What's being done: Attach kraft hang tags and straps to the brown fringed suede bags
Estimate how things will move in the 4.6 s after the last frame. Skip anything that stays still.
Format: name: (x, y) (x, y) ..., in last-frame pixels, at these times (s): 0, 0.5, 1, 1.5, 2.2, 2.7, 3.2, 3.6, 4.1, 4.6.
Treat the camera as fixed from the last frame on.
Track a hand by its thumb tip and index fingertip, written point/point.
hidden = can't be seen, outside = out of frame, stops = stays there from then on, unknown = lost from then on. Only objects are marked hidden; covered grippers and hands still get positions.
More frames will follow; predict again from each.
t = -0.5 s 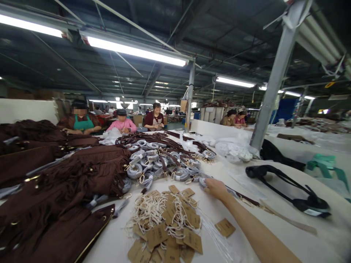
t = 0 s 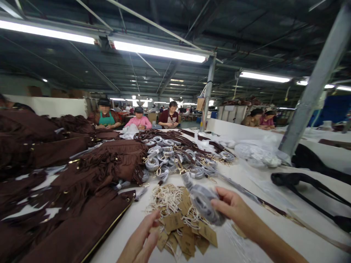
coiled plastic-wrapped strap: (206, 203) (143, 261) (146, 262) outside outside outside outside outside outside outside
left hand: (154, 232)/(159, 217) (143, 224)/(146, 237) (147, 227)/(150, 242) (148, 229)/(151, 249) (146, 232)/(151, 245) (144, 231)/(150, 243) (143, 232)/(146, 243) (147, 233)/(149, 245) (150, 233)/(151, 245) (149, 234)/(151, 246)
right hand: (208, 201)/(206, 203) (206, 214)/(206, 223) (218, 211)/(218, 215) (243, 252)/(246, 261) (247, 241)/(250, 256) unknown

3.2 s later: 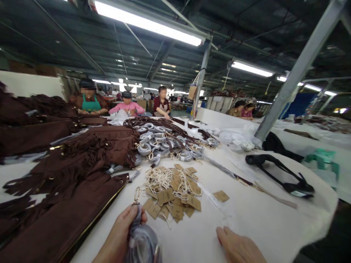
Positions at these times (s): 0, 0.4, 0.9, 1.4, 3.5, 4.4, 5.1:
coiled plastic-wrapped strap: (143, 243) (142, 254) (142, 255) (143, 258) (160, 259) (153, 257) (144, 249)
left hand: (141, 205)/(143, 214) (144, 205)/(146, 215) (146, 206)/(147, 216) (146, 207)/(147, 216) (150, 246)/outside (141, 220)/(146, 222) (131, 214)/(135, 226)
right hand: (230, 248)/(220, 244) (224, 237)/(217, 240) outside/(213, 231) unknown

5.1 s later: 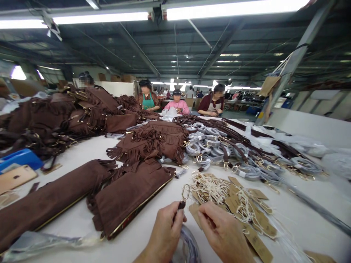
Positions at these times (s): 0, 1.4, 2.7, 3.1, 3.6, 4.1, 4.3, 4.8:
brown fringed suede bag: (133, 196) (135, 189) (130, 195) (130, 191) (130, 191) (130, 188) (131, 188) (135, 191)
coiled plastic-wrapped strap: (186, 247) (145, 241) stops
left hand: (183, 209)/(186, 223) (137, 207)/(139, 196) (117, 203)/(123, 195) (115, 199)/(120, 194) (110, 204)/(111, 202) (111, 202)/(117, 199) (111, 202)/(117, 199) (116, 208)/(122, 204)
right hand: (200, 213)/(199, 223) (170, 205)/(169, 207) (116, 202)/(124, 205) (120, 201)/(128, 205) (124, 205)/(128, 208) (133, 206)/(130, 214) (133, 205)/(130, 214) (128, 206)/(125, 214)

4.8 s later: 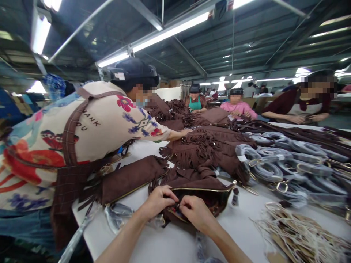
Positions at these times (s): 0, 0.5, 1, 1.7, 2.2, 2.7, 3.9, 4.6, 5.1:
brown fringed suede bag: (193, 196) (194, 192) (193, 192) (191, 192) (190, 191) (190, 189) (189, 190) (191, 198) (187, 194)
coiled plastic-wrapped strap: (207, 258) hidden hidden (205, 256) (204, 260) (205, 261) (204, 261) outside (206, 238)
left hand: (174, 205)/(179, 203) (171, 199)/(178, 204) (193, 216)/(195, 224) (194, 209)/(191, 213) (193, 209)/(190, 211) (190, 206)/(188, 206) (184, 204)/(186, 212) (168, 213)/(171, 201) (169, 210)/(175, 214)
right hand: (183, 207)/(181, 214) (188, 201)/(189, 206) (194, 195)/(195, 200) (196, 195)/(194, 197) (193, 198)/(192, 201) (193, 202)/(189, 204) (189, 206)/(187, 213) outside outside/(208, 246)

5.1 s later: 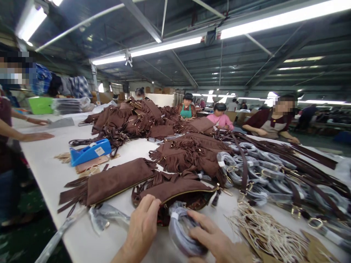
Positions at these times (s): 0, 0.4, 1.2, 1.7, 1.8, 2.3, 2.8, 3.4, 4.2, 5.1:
brown fringed suede bag: (173, 192) (172, 193) (173, 200) (174, 193) (176, 193) (176, 204) (178, 206) (180, 208) (108, 162) (107, 175)
coiled plastic-wrapped strap: (186, 231) hidden hidden hidden hidden (183, 205) hidden hidden hidden hidden
brown fringed suede bag: hidden hidden hidden hidden hidden hidden hidden (183, 160) (183, 160) (172, 158)
left hand: (156, 206)/(161, 210) (159, 219)/(162, 225) (140, 234)/(150, 220) (146, 209)/(155, 211) (146, 210)/(157, 210) (230, 229)/(222, 215) (213, 206)/(215, 203) (143, 234)/(148, 218) (105, 170)/(117, 165) (144, 179)/(150, 170)
right hand: (191, 255)/(188, 237) (185, 198)/(176, 191) (171, 226)/(168, 234) (221, 204)/(203, 196) (221, 207)/(205, 199) (224, 208)/(222, 212) (227, 202)/(226, 204) (228, 226)/(213, 211) (225, 184)/(220, 178) (182, 151)/(177, 152)

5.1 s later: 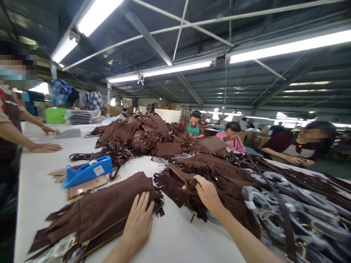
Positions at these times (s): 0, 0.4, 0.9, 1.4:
brown fringed suede bag: (184, 188) (213, 256) (201, 250) (202, 247)
left hand: (148, 217)/(155, 203) (160, 227)/(162, 206) outside outside
right hand: (198, 182)/(191, 182) outside (239, 247)/(224, 241) outside

